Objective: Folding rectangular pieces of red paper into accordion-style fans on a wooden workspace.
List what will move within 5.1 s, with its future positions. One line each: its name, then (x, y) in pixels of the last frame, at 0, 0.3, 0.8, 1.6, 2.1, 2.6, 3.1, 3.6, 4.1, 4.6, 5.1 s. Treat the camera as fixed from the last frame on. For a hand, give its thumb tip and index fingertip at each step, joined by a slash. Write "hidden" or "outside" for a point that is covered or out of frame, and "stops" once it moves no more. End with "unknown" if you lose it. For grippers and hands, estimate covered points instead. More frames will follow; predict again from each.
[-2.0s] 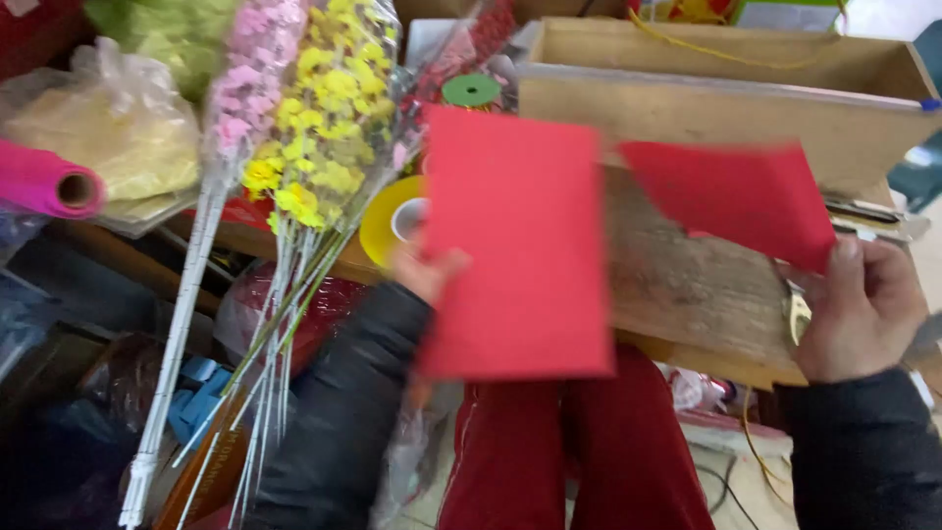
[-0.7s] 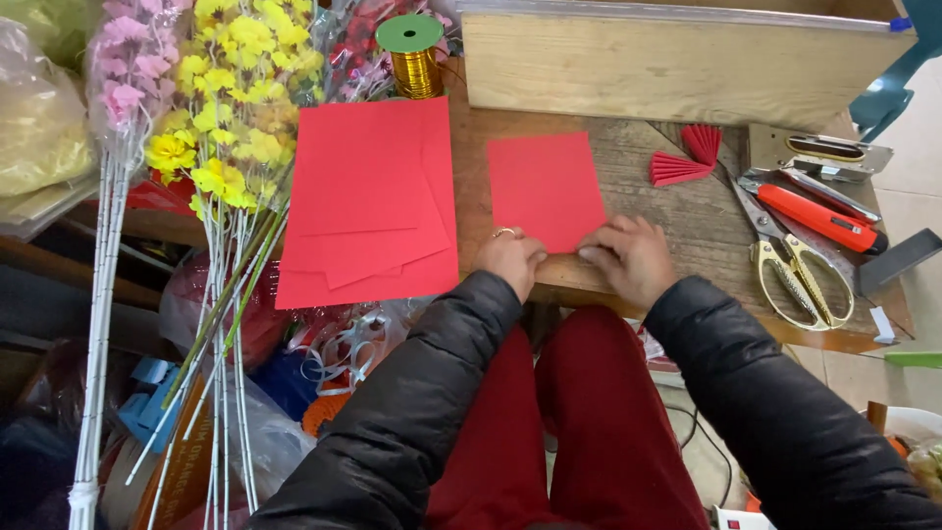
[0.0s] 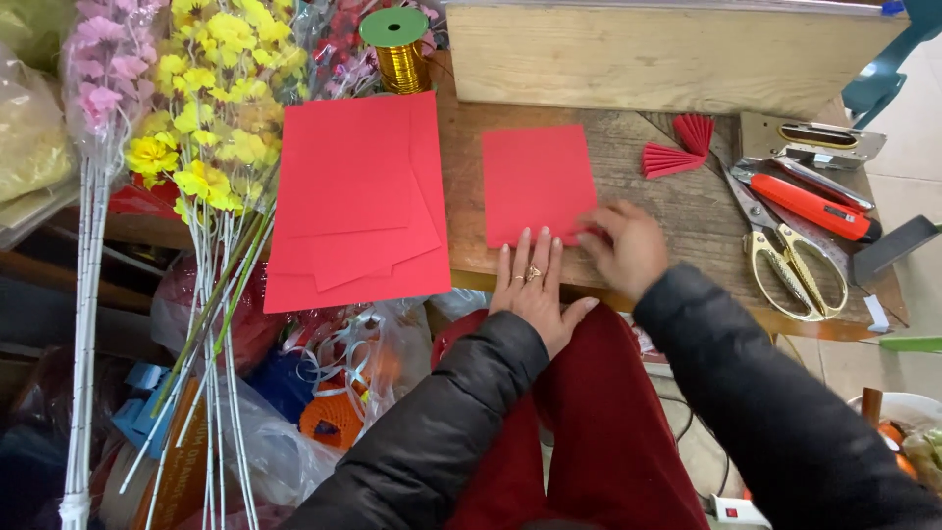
small red paper rectangle: (539, 185) (541, 184) (542, 184) (542, 186) (542, 187) (541, 189) (543, 189) (545, 187) (544, 189) (544, 191) (551, 210)
left hand: (595, 301)/(559, 240) (579, 307)/(561, 242) (572, 315)/(562, 244) (564, 321)/(562, 247) (554, 322)/(561, 246) (589, 330)/(573, 234) (548, 322)/(489, 243) (525, 329)/(491, 243) (516, 325)/(490, 245) (510, 298)/(498, 295) (528, 295)/(521, 294)
right hand: (578, 238)/(576, 219) (563, 289)/(570, 242) (558, 296)/(568, 244) (561, 294)/(568, 244) (562, 296)/(567, 243) (585, 303)/(602, 243) (590, 306)/(605, 241) (525, 284)/(534, 238) (595, 276)/(600, 240) (605, 284)/(608, 249) (572, 279)/(570, 272)

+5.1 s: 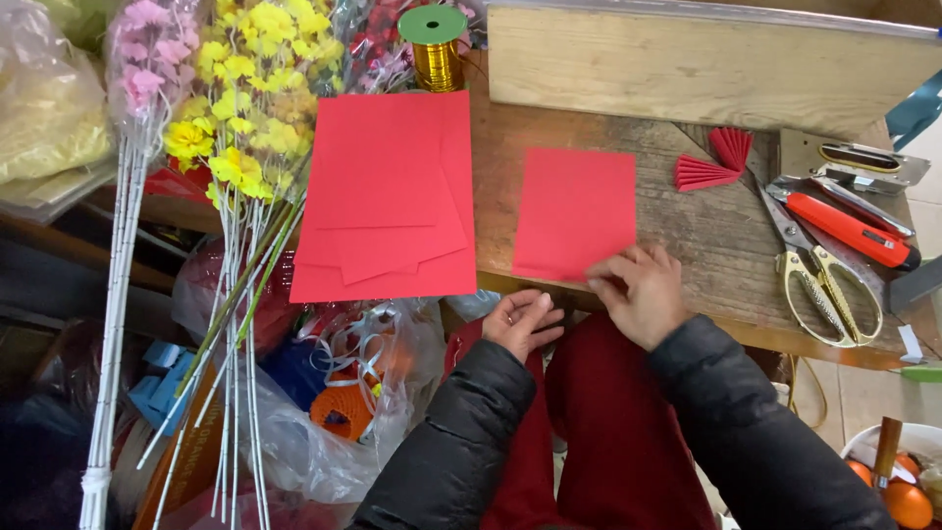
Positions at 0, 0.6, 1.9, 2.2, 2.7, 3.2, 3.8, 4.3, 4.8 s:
small red paper rectangle: (575, 215) (632, 203) (569, 202) (567, 200) (566, 204) stops
left hand: (547, 298)/(539, 297) (580, 258)/(587, 244) (559, 258)/(552, 253) (555, 265)/(551, 254) (597, 311)/(558, 258) (598, 317)/(559, 259) stops
right hand: (592, 286)/(590, 278) (654, 294)/(692, 247) (618, 247)/(618, 243) (615, 257)/(609, 251) (595, 289)/(585, 261) (597, 289)/(593, 255) (628, 271)/(615, 257) (643, 266)/(623, 259) (631, 277)/(616, 259)

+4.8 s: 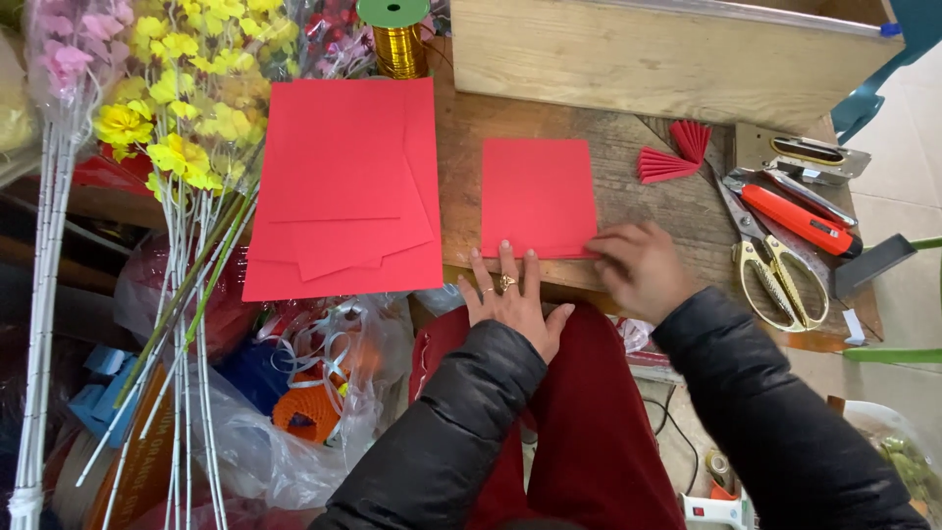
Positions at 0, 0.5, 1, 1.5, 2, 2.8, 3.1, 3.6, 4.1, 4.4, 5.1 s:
small red paper rectangle: (539, 199) (538, 196) (538, 199) (535, 197) (538, 198) (631, 173) (553, 167) (542, 205) stops
left hand: (567, 309)/(530, 252) (554, 316)/(531, 254) (559, 314)/(528, 255) (608, 327)/(579, 251) (525, 317)/(484, 246) (575, 339)/(557, 308) (532, 291)/(514, 255) (524, 259)/(533, 256) (531, 257)/(523, 249) (534, 256)/(525, 250) (560, 294)/(537, 249)
right hand: (599, 266)/(584, 248) (553, 279)/(543, 250) (585, 287)/(577, 254) (600, 283)/(593, 253) (603, 284)/(595, 251) (623, 245)/(628, 237) (590, 246)/(576, 227) (573, 260)/(566, 252) (581, 245)/(576, 239) (581, 246)/(577, 239) (579, 254)/(576, 244)

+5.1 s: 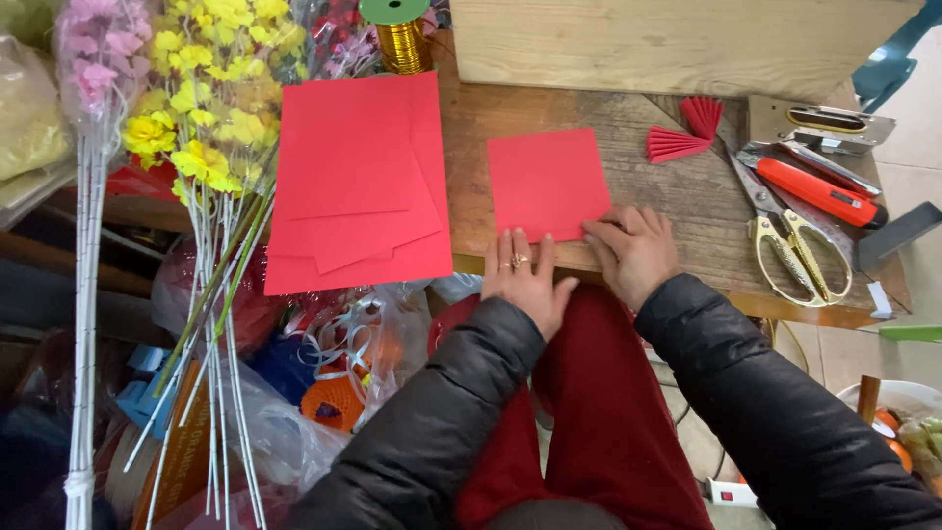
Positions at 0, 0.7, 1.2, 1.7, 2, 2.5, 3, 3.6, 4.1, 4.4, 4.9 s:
small red paper rectangle: (549, 185) (549, 187) (549, 186) (551, 188) (551, 187) (551, 188) (551, 202) (600, 118) (550, 193) stops
left hand: (572, 279)/(547, 234) (584, 296)/(548, 239) (575, 298)/(548, 239) (567, 307)/(550, 241) (591, 298)/(551, 241) (606, 321)/(558, 240) (509, 292)/(499, 260) (554, 303)/(541, 275) (545, 242)/(547, 241) (536, 231)/(536, 225) (544, 239)/(530, 234)
right hand: (590, 238)/(587, 228) (605, 255)/(608, 213) (572, 260)/(560, 231) (562, 266)/(561, 235) (612, 265)/(606, 228) (614, 264)/(608, 228) (620, 291)/(628, 241) (625, 214)/(627, 164) (581, 247)/(575, 228) (588, 230)/(586, 219) (590, 225)/(589, 218)

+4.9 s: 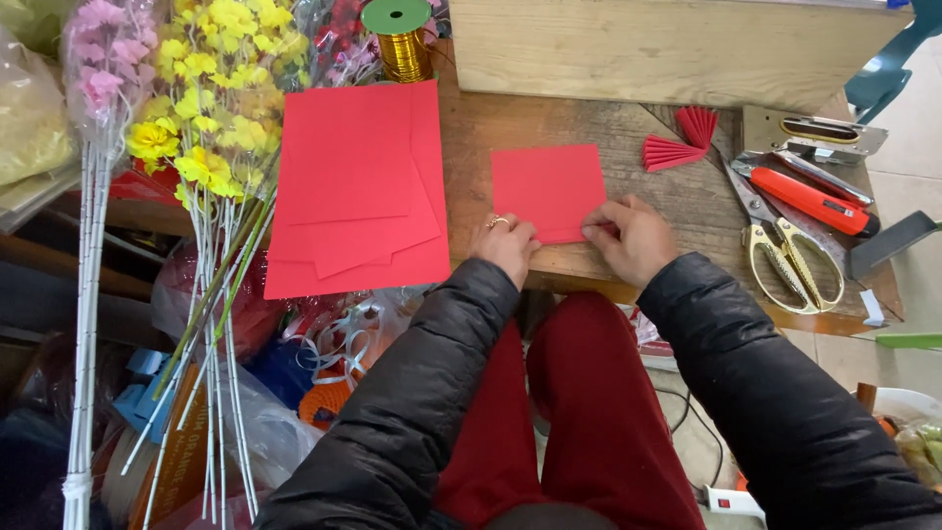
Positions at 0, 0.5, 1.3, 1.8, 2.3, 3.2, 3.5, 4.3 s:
small red paper rectangle: (549, 194) (545, 194) (552, 198) (553, 193) (537, 241) (553, 202) (550, 200) (571, 261)
left hand: (544, 243)/(530, 237) (536, 246)/(530, 245) (586, 294)/(549, 240) (588, 296)/(554, 239) (586, 298)/(559, 239) (624, 321)/(605, 241) (570, 319)/(534, 246) (574, 353)/(578, 338)
right hand: (589, 229)/(588, 222) (588, 235)/(583, 229) (601, 243)/(600, 225) (597, 253)/(577, 222) (553, 284)/(554, 262) (620, 273)/(613, 235) (620, 268)/(613, 230) (583, 309)/(587, 323)

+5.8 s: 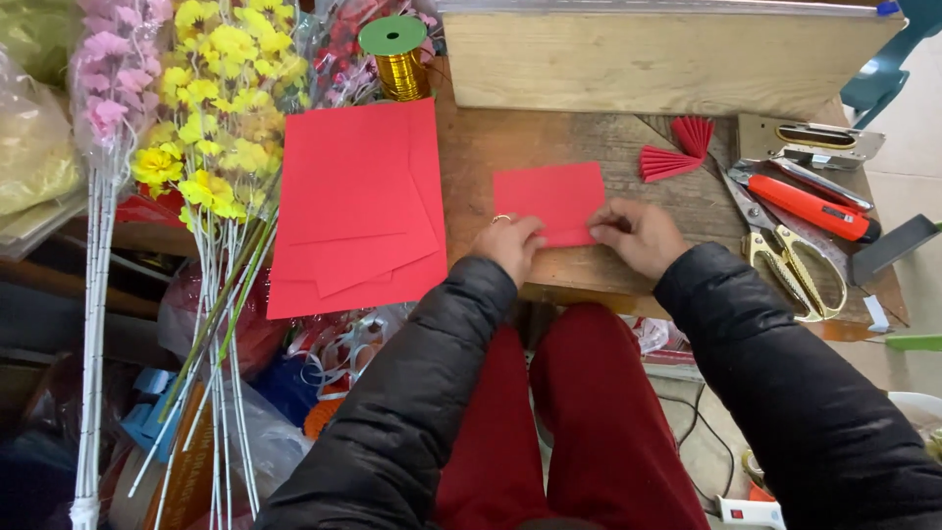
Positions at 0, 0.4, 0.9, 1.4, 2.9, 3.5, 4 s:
left hand: (547, 242)/(542, 232) (543, 247)/(539, 238) (545, 249)/(542, 242) (527, 263)/(517, 232) (596, 303)/(553, 243) (582, 318)/(552, 244) (601, 309)/(555, 243)
right hand: (590, 232)/(588, 224) (594, 233)/(594, 227) (592, 241)/(589, 233) (593, 262)/(567, 244) (632, 251)/(620, 221) (556, 269)/(563, 243) (618, 263)/(612, 239)

